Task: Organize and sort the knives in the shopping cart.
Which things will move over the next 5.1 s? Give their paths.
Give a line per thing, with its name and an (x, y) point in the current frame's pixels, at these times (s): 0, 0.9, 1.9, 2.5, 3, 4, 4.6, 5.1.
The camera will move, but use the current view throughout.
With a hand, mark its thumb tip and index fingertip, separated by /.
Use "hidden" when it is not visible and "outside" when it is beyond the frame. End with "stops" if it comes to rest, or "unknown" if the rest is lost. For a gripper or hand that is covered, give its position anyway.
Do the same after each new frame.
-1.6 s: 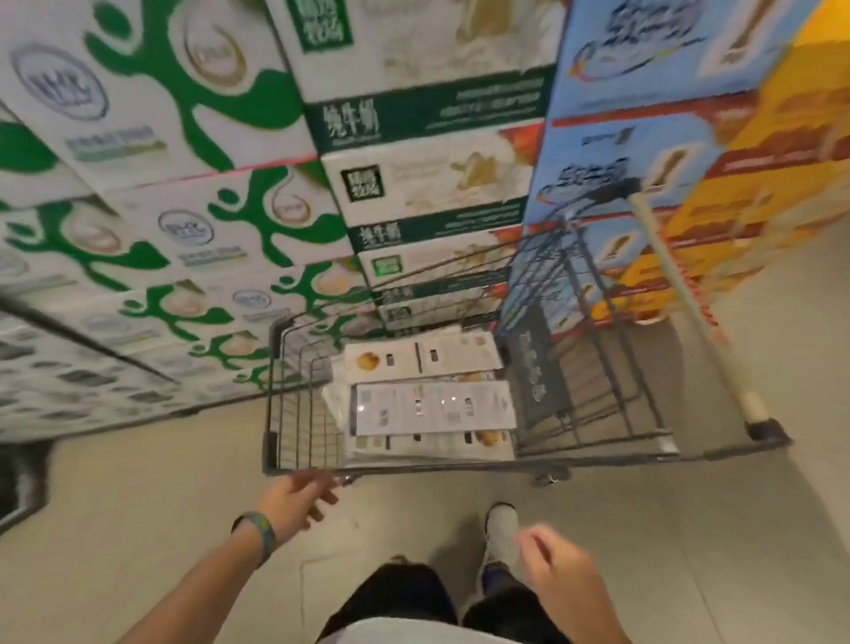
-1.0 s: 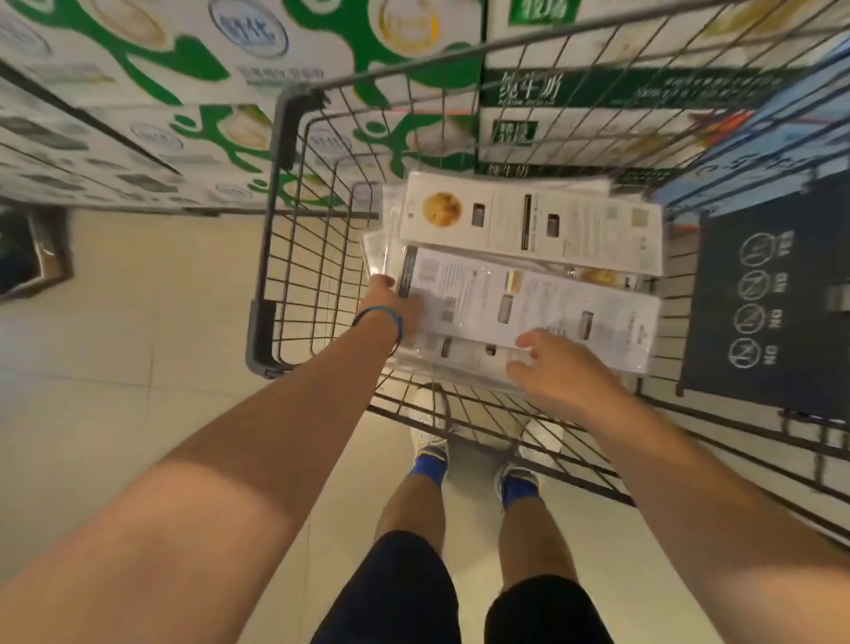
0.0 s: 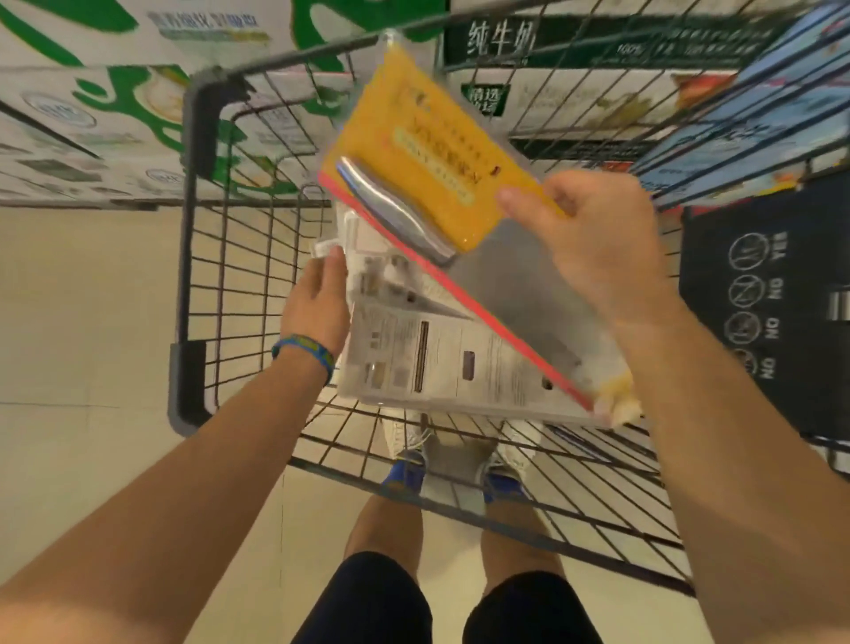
cleaver in yellow package: (478, 239) (482, 169) hidden hidden hidden outside outside outside
black-handled cleaver in black package: (508, 209) (508, 209) (508, 209) (508, 209) (508, 209) (508, 209) (459, 227) (427, 238)
left hand: (332, 243)/(349, 260) (549, 158)/(415, 106) unknown
right hand: (505, 181)/(539, 233) (516, 183)/(602, 7) outside outside/(849, 187) unknown

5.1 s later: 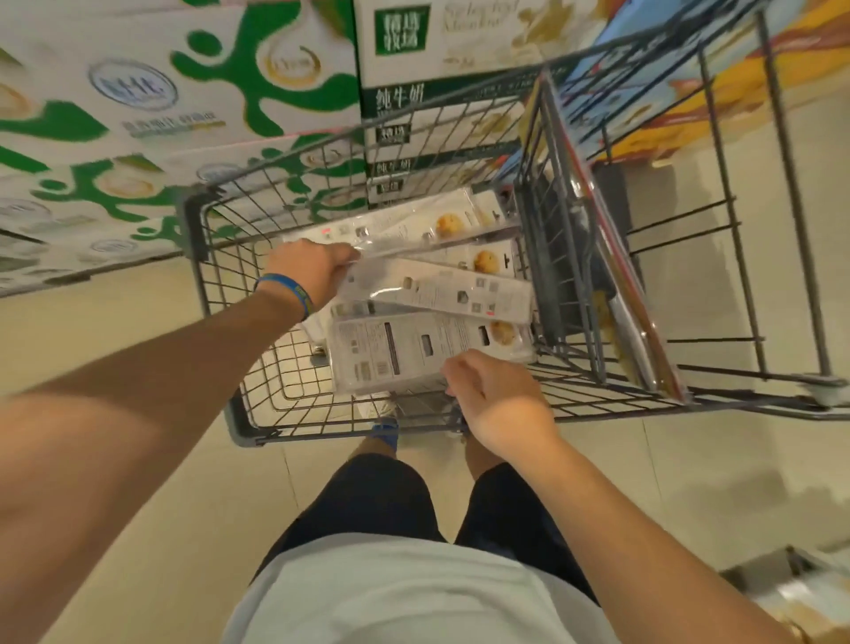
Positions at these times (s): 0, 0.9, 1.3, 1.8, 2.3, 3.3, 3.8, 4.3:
black-handled cleaver in black package: (392, 248) hidden outside hidden (282, 301) (201, 394) (207, 395) (244, 394)
right hand: (448, 357)/(445, 374) (434, 261)/(470, 162) unknown

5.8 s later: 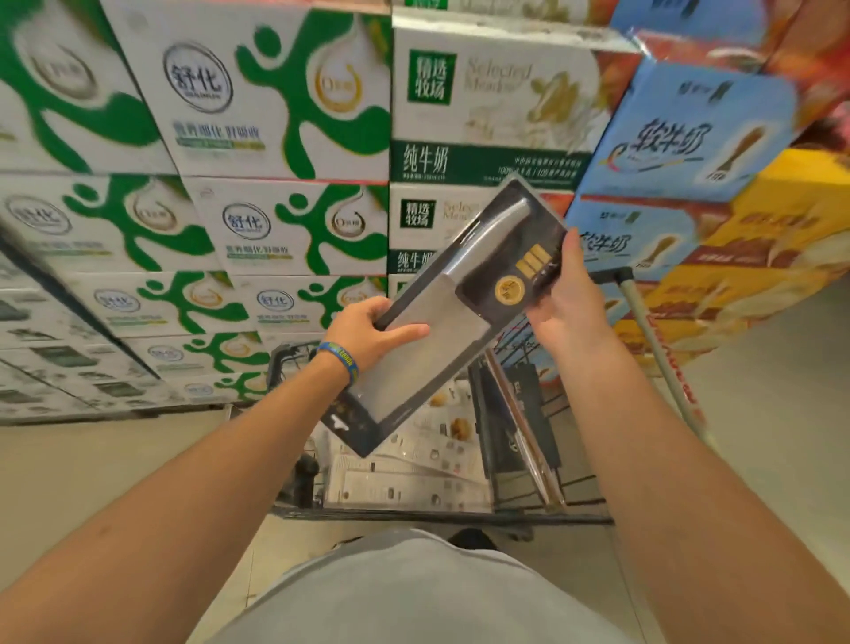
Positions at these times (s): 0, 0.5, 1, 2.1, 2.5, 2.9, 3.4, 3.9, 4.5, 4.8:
steel-handled cleaver in black package: (445, 319) (397, 258) (519, 222) (579, 352) (509, 403) (511, 397) (527, 401) stops
wood-handled knife in white and yellow package: (425, 449) (425, 449) (425, 449) (425, 449) (425, 449) (425, 449) (425, 449) (425, 449) (422, 430) (395, 445)
wood-handled knife in white and yellow package: (412, 494) (412, 494) (412, 494) (412, 494) (412, 494) (412, 494) (412, 494) (408, 477) (389, 447) (394, 465)
left hand: (430, 327)/(393, 333) (449, 256)/(428, 228) (502, 228)/(491, 242) (492, 424)/(485, 423) (479, 442)/(475, 442) (463, 459)/(467, 459) (352, 478)/(345, 494) (351, 482)/(335, 509) (353, 471)/(338, 498) (352, 471)/(336, 497)
right hand: (564, 233)/(535, 239) (453, 272)/(489, 264) (549, 233)/(533, 250) (614, 378)/(617, 394) (544, 420)/(546, 434) (528, 377)/(521, 380) (392, 465)/(389, 468) (368, 484)/(367, 467) (378, 448)/(391, 425) (382, 460)/(377, 446)

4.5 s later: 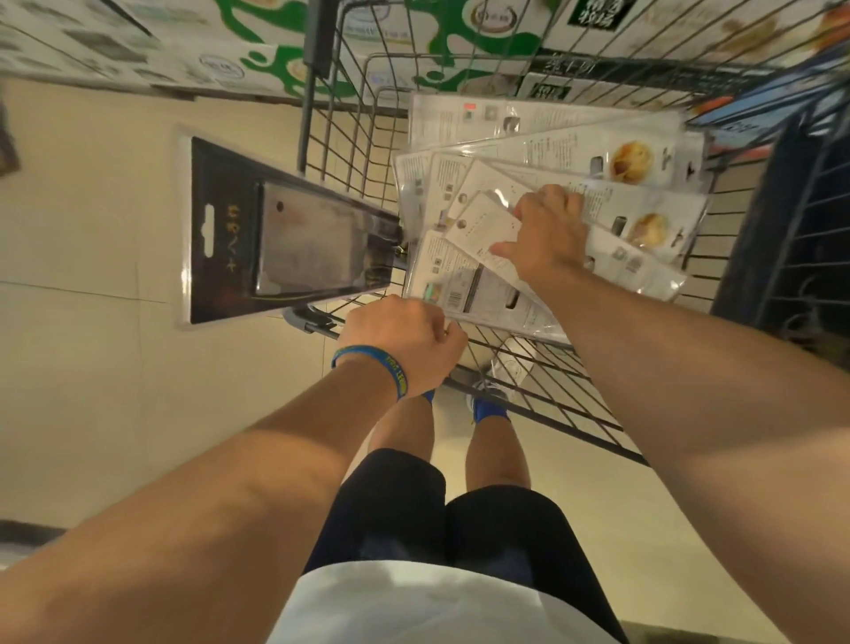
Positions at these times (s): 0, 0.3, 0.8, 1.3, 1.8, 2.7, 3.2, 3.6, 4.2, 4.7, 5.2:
wood-handled knife in white and yellow package: (584, 246) (529, 264) (547, 219) hidden hidden hidden (589, 241) (514, 246) (533, 119) (545, 167) (545, 167)
wood-handled knife in white and yellow package: (511, 252) (516, 288) (575, 220) hidden hidden hidden (614, 213) (522, 237) (549, 103) (525, 108) (525, 108)
steel-handled cleaver in black package: (604, 212) (604, 212) (604, 212) (604, 212) (604, 212) (604, 212) (604, 212) (604, 212) (604, 212) (561, 214) (515, 244)
left hand: (455, 323)/(423, 349) (453, 320)/(421, 345) (467, 292)/(445, 322) (847, 193)/(612, 148) unknown
right hand: (493, 250)/(523, 214) (498, 276)/(495, 249) (597, 192)/(605, 192) unknown

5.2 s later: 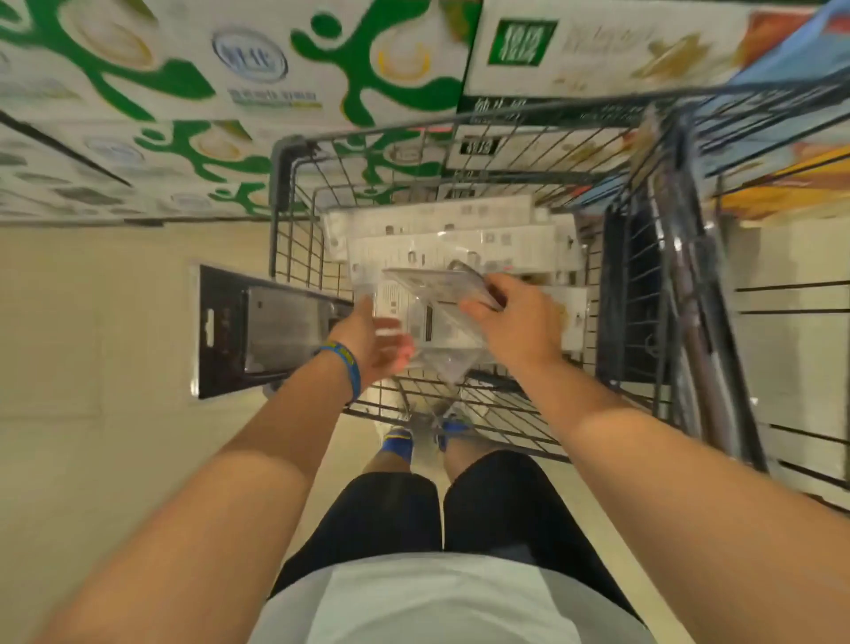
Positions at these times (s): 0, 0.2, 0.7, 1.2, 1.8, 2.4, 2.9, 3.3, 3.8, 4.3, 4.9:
steel-handled cleaver in black package: (445, 312) (471, 259) (430, 228) outside outside (812, 231) (781, 265) (782, 336) stops
steel-handled cleaver in black package: (486, 354) (486, 354) (486, 354) (486, 354) (486, 354) (486, 354) (486, 354) (486, 354) (485, 311) (482, 308) (588, 189)
left hand: (370, 299)/(403, 328) (386, 297)/(450, 358) (361, 179)/(406, 191) unknown
right hand: (461, 297)/(475, 284) (484, 245)/(498, 223) (520, 417)/(589, 261) (820, 414)/outside outside outside outside/(819, 367) (464, 345)/(460, 343) (440, 348)/(445, 286) (456, 301)/(446, 297) (552, 269)/(575, 248)

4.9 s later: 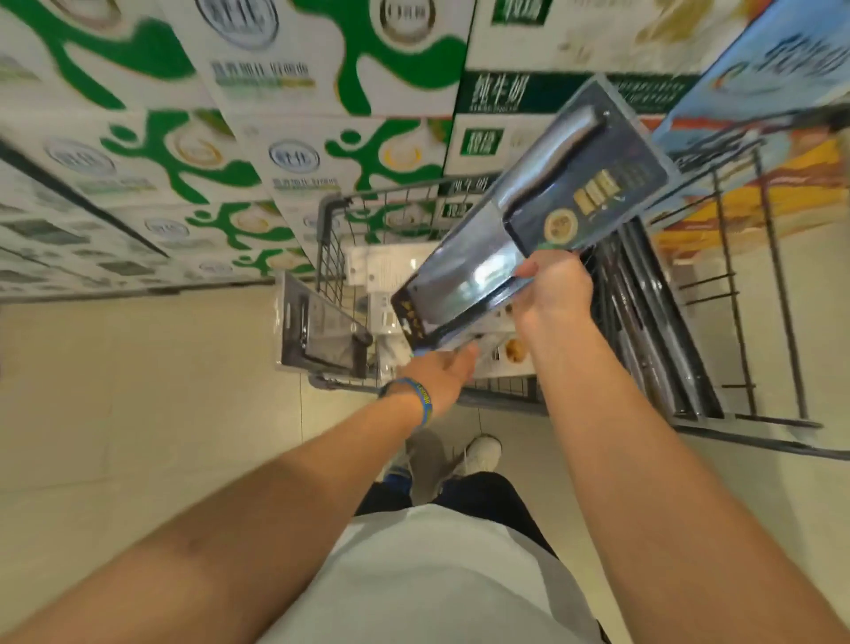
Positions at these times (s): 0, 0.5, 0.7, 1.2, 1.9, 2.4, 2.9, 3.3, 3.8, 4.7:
steel-handled cleaver in black package: (531, 219) (474, 145) (401, 17) (624, 27) (671, 165) (689, 221) (641, 273) (672, 271) stops
left hand: (475, 337)/(476, 377) (464, 136)/(502, 157) (453, 14)/(469, 43) outside (703, 193)/(667, 251) (606, 345)/(601, 350) (615, 347)/(618, 370) (540, 346)/(538, 376) (421, 369)/(398, 390) (417, 377)/(391, 399)
right hand: (517, 271)/(529, 256) (611, 164)/(560, 147) (606, 244)/(569, 273) (834, 23)/(783, 50) (817, 256)/(796, 245) (778, 293)/(785, 289) (701, 314)/(712, 314) (605, 268)/(603, 303) (450, 356)/(459, 330) (439, 315)/(449, 316)

